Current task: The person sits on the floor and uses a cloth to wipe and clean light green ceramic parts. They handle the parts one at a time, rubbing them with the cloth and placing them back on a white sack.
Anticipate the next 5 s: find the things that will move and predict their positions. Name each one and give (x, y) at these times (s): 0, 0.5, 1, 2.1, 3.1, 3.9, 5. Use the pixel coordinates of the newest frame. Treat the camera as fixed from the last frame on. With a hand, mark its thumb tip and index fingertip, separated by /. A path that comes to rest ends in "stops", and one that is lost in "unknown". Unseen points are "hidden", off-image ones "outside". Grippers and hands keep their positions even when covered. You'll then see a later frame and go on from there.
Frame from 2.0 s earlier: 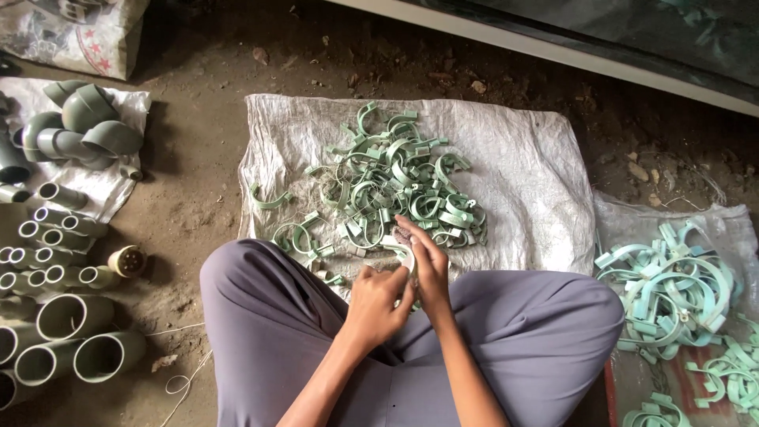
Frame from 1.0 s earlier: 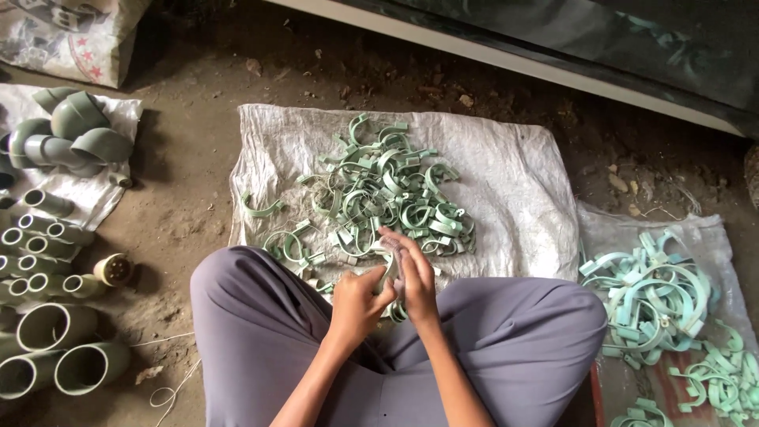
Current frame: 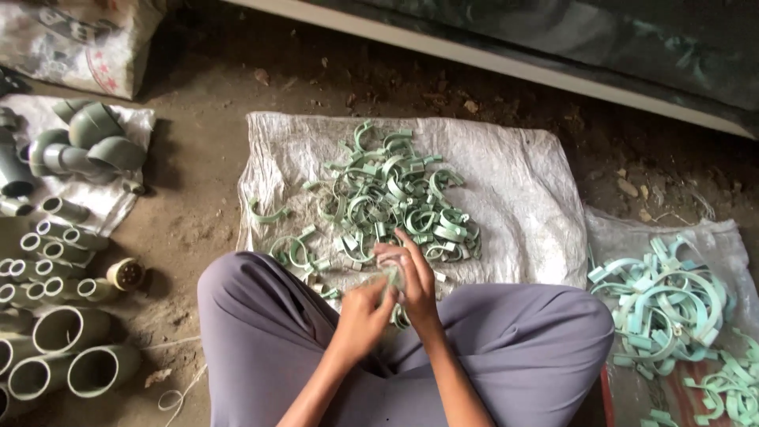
light green curved pipe clamp: (394, 279) (392, 286) (402, 289) (394, 286) (394, 284) (385, 294) (401, 272)
small pinkish wiping cloth: (391, 262) (399, 277) (404, 276) (400, 277) (395, 270) (385, 271) (428, 258)
left hand: (392, 281)/(385, 305) (395, 289)/(382, 308) (401, 295)/(386, 313) (394, 294)/(376, 311) (387, 294)/(378, 314) (387, 290)/(372, 313) (393, 281)/(398, 274)
right hand: (401, 262)/(381, 252) (408, 276)/(389, 262) (417, 278)/(398, 266) (411, 282)/(392, 267) (407, 284)/(389, 262) (401, 285)/(385, 255) (441, 247)/(430, 236)

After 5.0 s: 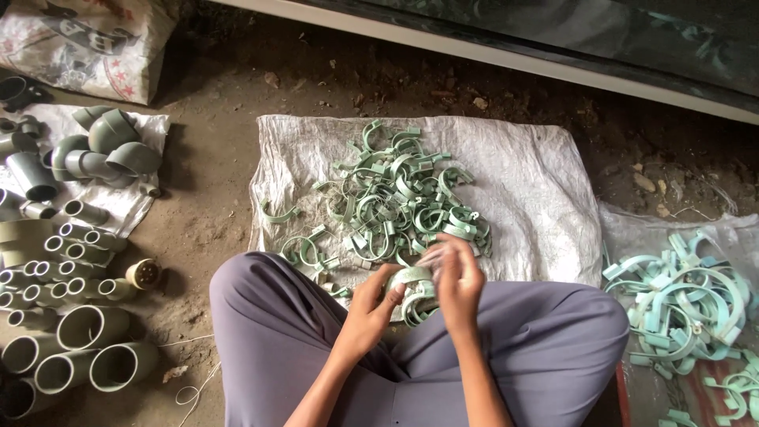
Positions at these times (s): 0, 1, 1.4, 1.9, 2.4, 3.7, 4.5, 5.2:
light green curved pipe clamp: (409, 275) (414, 274) (407, 263) (395, 263) (390, 269) (396, 270) (397, 278) (406, 277)
small pinkish wiping cloth: (436, 261) (443, 266) (447, 267) (424, 271) (412, 283) (429, 273) (426, 280) (436, 284)
left hand: (401, 284)/(406, 277) (412, 284)/(417, 265) (399, 275)/(402, 257) (395, 272)/(393, 254) (395, 275)/(392, 258) (400, 276)/(400, 260) (404, 281)/(405, 267) (395, 284)/(400, 282)
right hand: (449, 250)/(438, 239) (433, 266)/(431, 239) (442, 269)/(448, 251) (416, 262)/(412, 253) (407, 265)/(403, 264) (417, 263)/(419, 261) (424, 266)/(413, 266) (440, 278)/(428, 270)

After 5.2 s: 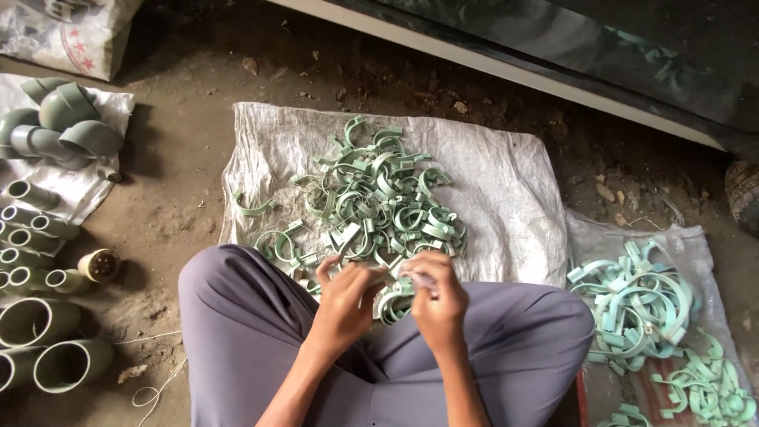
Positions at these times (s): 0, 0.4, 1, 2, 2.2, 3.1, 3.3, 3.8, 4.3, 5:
light green curved pipe clamp: (390, 273) (390, 269) (383, 274) (381, 273) (377, 271) (387, 261) (389, 266) (369, 260) (388, 271) (396, 274)
small pinkish wiping cloth: (421, 280) (421, 268) (420, 270) (403, 269) (404, 263) (432, 266) (412, 276) (451, 258) (425, 261) (437, 255)
left hand: (379, 279)/(384, 278) (375, 275)/(382, 278) (387, 286)/(385, 269) (379, 283)/(379, 270) (374, 282)/(372, 272) (375, 282)/(375, 266) (378, 284)/(378, 271) (357, 275)/(361, 258) (381, 283)/(387, 265) (382, 287)/(382, 269)
right hand: (425, 274)/(415, 265) (418, 271)/(408, 264) (409, 261)/(417, 248) (400, 268)/(396, 254) (396, 263)/(386, 252) (424, 264)/(426, 244) (412, 265)/(414, 255) (456, 253)/(456, 242) (424, 260)/(423, 241) (439, 259)/(437, 248)

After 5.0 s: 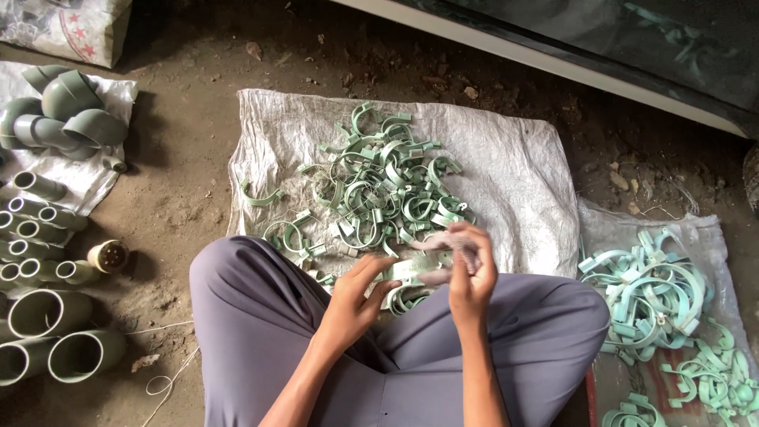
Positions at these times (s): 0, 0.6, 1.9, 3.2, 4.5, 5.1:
light green curved pipe clamp: (412, 268) (397, 261) (390, 265) (407, 257) (404, 258) (406, 266)
small pinkish wiping cloth: (453, 249) (426, 257) (414, 273) (415, 310) (419, 307) (412, 309)
right hand: (455, 253)/(453, 241) (421, 255)/(413, 246) (407, 265)/(401, 263) (416, 268)/(420, 267) (428, 272)/(428, 268) (423, 269)/(426, 268)

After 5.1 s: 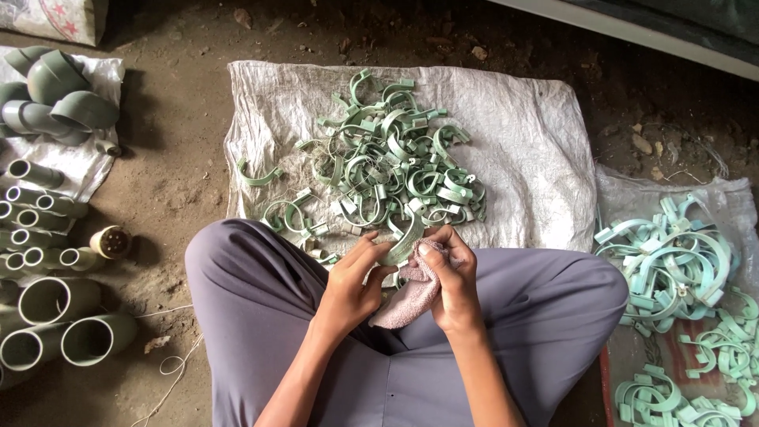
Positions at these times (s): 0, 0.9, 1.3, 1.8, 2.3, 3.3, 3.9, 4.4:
small pinkish wiping cloth: (413, 288) (408, 287) (416, 285) (415, 286) (414, 293) (432, 256) (452, 246) (440, 251)
right hand: (423, 246)/(427, 245) (404, 254)/(420, 266) (430, 247)/(438, 253) (420, 250)/(433, 260) (423, 250)/(431, 260) (439, 240)/(415, 250) (442, 233)/(444, 228) (431, 235)/(424, 240)

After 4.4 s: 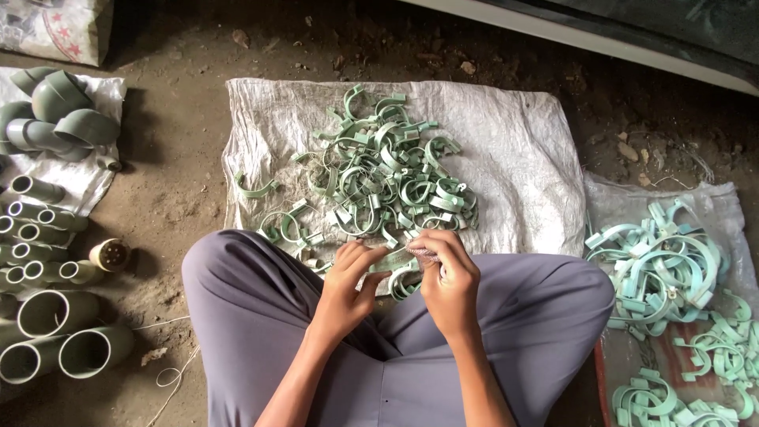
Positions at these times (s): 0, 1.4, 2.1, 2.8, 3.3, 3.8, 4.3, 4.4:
light green curved pipe clamp: (395, 257) (385, 246) (388, 253) (408, 254) (392, 251) (388, 263) (399, 234) (385, 238)
small pinkish wiping cloth: (427, 255) (397, 251) (406, 256) (445, 252) (421, 256) (406, 262) (420, 258) (413, 257)
left hand: (390, 268)/(389, 253) (390, 265)/(387, 252) (390, 268)/(387, 254) (392, 271)/(389, 246) (385, 265)/(383, 246) (393, 273)/(390, 258) (390, 258)/(377, 229) (386, 258)/(384, 239)
right hand: (418, 241)/(411, 245) (395, 242)/(389, 251) (401, 241)/(391, 249) (447, 231)/(440, 237) (415, 246)/(403, 247) (396, 251)/(393, 247) (430, 227)/(429, 217) (420, 231)/(420, 224)

